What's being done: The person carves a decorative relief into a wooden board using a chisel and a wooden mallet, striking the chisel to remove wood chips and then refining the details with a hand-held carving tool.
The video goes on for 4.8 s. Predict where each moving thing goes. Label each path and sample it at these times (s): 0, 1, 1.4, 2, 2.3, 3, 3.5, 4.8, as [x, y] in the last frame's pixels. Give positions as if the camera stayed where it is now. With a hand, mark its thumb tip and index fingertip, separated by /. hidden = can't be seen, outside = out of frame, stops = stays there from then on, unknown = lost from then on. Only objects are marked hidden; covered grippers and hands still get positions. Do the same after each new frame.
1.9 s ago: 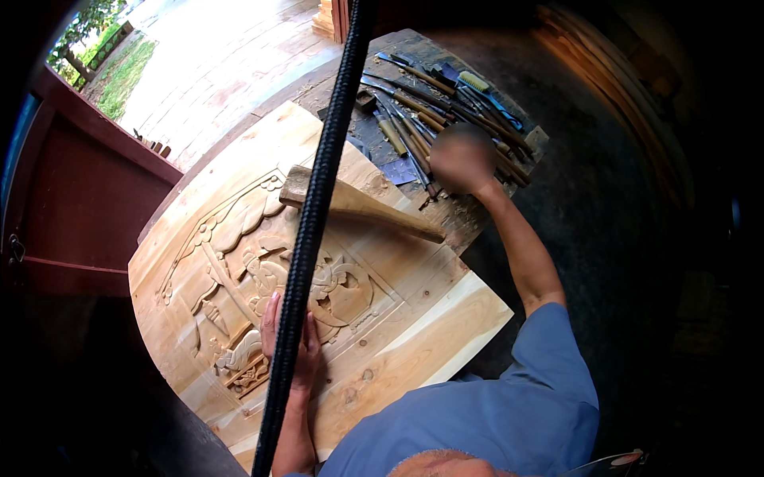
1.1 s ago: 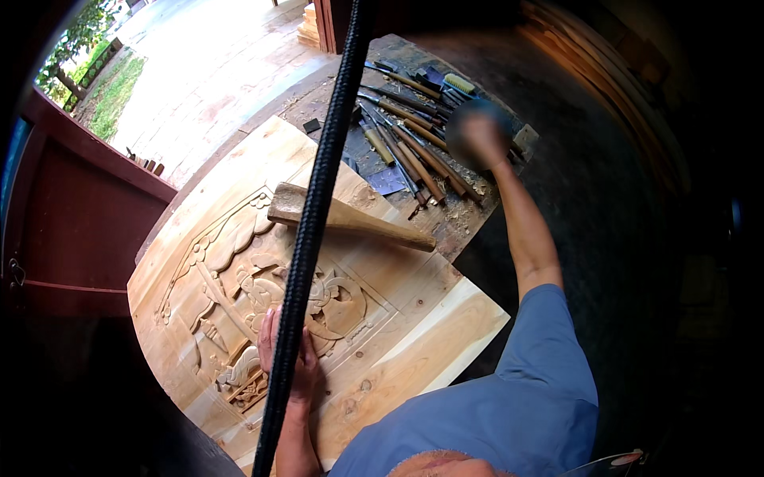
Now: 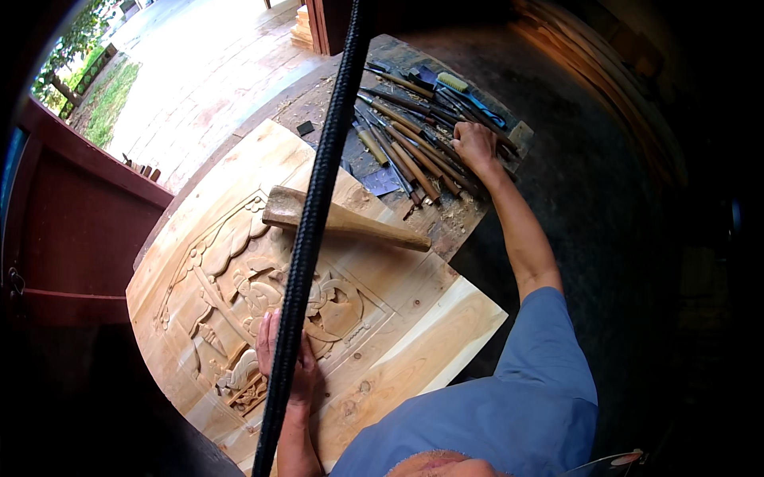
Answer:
wooden mallet: [343, 221] [343, 221] [343, 221] [332, 209] [334, 206] [333, 206] [330, 210] [326, 189]
long chisel with brown handle: hidden [371, 312] [356, 358] [183, 339] [179, 328] [178, 324] [180, 330] [181, 280]
left hand: [296, 331]/[290, 320] [348, 349]/[352, 341] [348, 361]/[354, 349] [212, 325]/[196, 309] [232, 309]/[214, 298] [235, 298]/[218, 295] [231, 299]/[220, 294] [231, 290]/[225, 284]
right hand: [453, 140]/[459, 137] [346, 283]/[366, 287] [324, 324]/[340, 329] [328, 217]/[321, 184] [331, 229]/[322, 183] [332, 229]/[321, 186] [331, 226]/[316, 185] [307, 210]/[315, 176]

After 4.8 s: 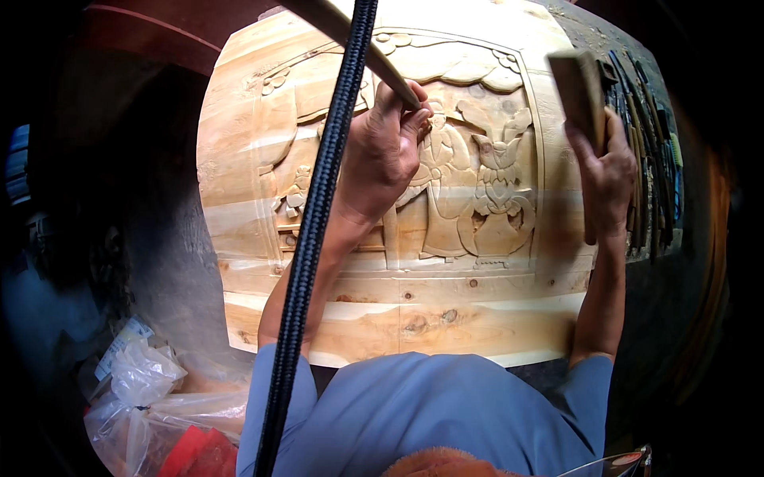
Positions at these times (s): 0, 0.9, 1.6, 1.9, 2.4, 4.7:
wooden mallet: [585, 125] hidden [629, 51] [601, 55] [596, 67] hidden
long chisel with brown handle: [364, 50] [411, 48] [306, 57] [335, 60] [329, 61] [466, 42]
left hand: [421, 111]/[423, 100] [434, 116]/[436, 96] [404, 95]/[389, 85] [423, 112]/[411, 102] [419, 110]/[406, 103] [451, 113]/[441, 101]

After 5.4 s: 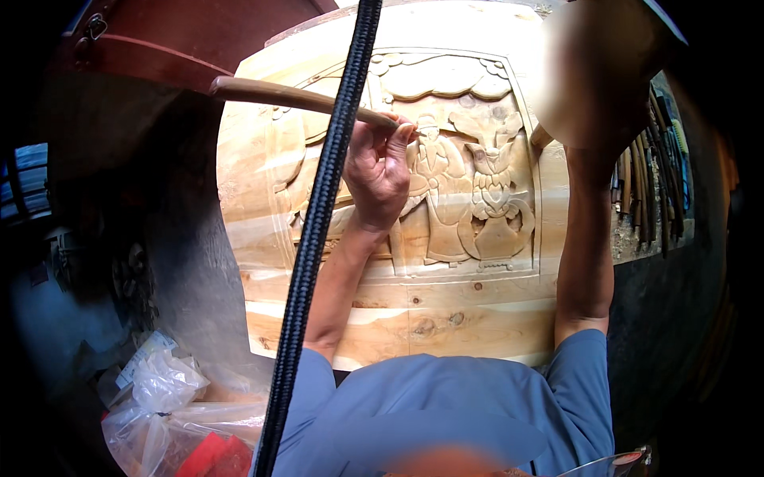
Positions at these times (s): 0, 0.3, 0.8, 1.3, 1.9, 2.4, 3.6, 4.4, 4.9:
wooden mallet: [585, 66] [566, 63] [555, 60] [558, 57] [557, 57] [560, 0] [559, 165] [561, 186] [591, 187]
long chisel with brown handle: [313, 101] [321, 89] [328, 84] [328, 83] [343, 78] [410, 88] [354, 169] [419, 312] [431, 305]
left hand: [409, 128]/[398, 118] [412, 133]/[401, 121] [416, 132]/[405, 122] [416, 131]/[406, 121] [419, 132]/[409, 123] [430, 126]/[420, 119] [380, 229]/[377, 214] [387, 316]/[384, 313] [401, 315]/[405, 304]
right hand: [570, 39]/[597, 30] [541, 42]/[578, 19] [537, 53]/[570, 30] [522, 51]/[558, 28] [519, 54]/[559, 24] unknown

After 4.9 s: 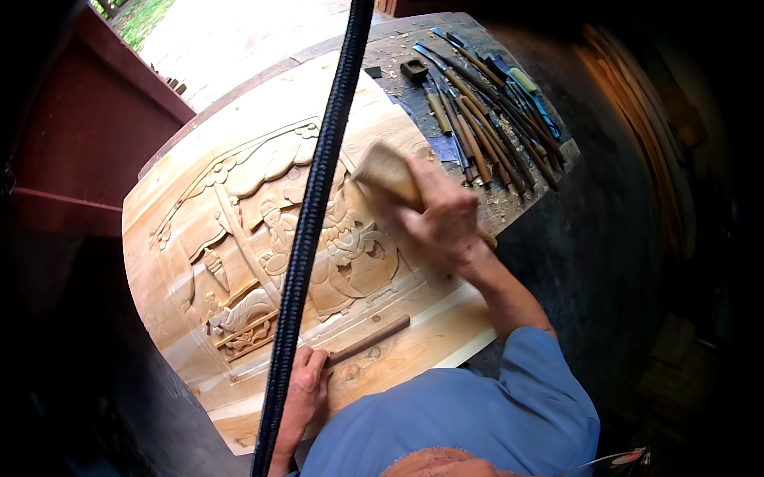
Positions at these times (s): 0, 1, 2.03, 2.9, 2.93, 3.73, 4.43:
wooden mallet: [412, 191] [437, 127] [439, 141] stops
short carving knife with yellowish handle: [437, 109] [437, 109] [437, 109] [437, 109] [437, 109] [439, 90] [345, 235]
left hand: [329, 371]/[326, 361] [351, 354]/[350, 351] [341, 286]/[334, 276] [338, 278]/[336, 269] [337, 278]/[336, 269] [335, 266]/[331, 236] [312, 245]/[305, 212]
right hand: [396, 202]/[413, 148] [435, 125]/[447, 105] [481, 137]/[484, 136] [485, 133]/[485, 132] [473, 124]/[473, 122] [436, 109]/[439, 104] [354, 244]/[348, 225]

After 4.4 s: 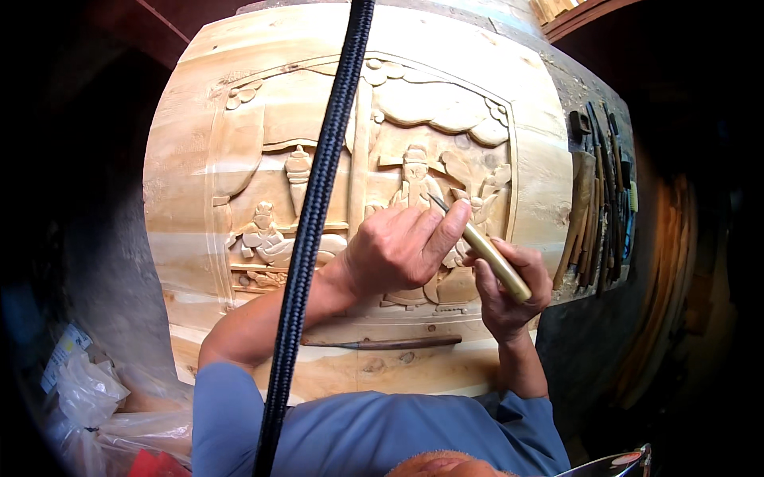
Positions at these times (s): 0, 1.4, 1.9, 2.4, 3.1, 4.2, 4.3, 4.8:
short carving knife with yellowish handle: [480, 244] [467, 229] [468, 227] [474, 229] [475, 225] [532, 219] [562, 203] [501, 156]
left hand: [433, 226]/[463, 195] [423, 224]/[442, 187] [424, 220]/[442, 184] [431, 227]/[456, 190] [427, 222]/[449, 186] [449, 228]/[452, 192] [437, 220]/[432, 182] [431, 238]/[447, 210]
right hand: [478, 257]/[490, 238] [457, 231]/[463, 207] [453, 228]/[462, 202] [472, 232]/[472, 208] [466, 226]/[468, 202] [563, 221]/[544, 210] [604, 195]/[575, 190] [555, 106]/[523, 142]

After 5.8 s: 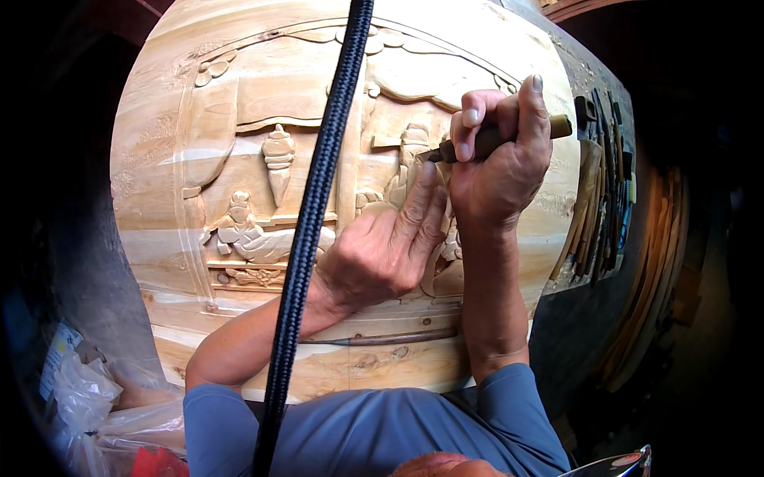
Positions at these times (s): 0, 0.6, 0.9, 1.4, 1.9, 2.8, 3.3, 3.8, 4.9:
short carving knife with yellowish handle: [494, 140] [494, 145] [494, 147] [501, 145] [496, 143] [492, 143] [533, 151] [512, 146] hidden
left hand: [428, 222]/[432, 184] [433, 226]/[430, 185] [435, 228]/[428, 186] [431, 226]/[437, 189] [431, 221]/[433, 187] [428, 223]/[427, 189] [428, 213]/[419, 176] [434, 231]/[427, 205] [367, 237]/[298, 129]
right hand: [544, 82]/[489, 119] [535, 83]/[481, 128] [532, 82]/[480, 129] [558, 89]/[496, 120] [548, 88]/[491, 120] [536, 82]/[480, 119] [587, 100]/[555, 140] [606, 107]/[539, 127] [224, 120]/[284, 125]

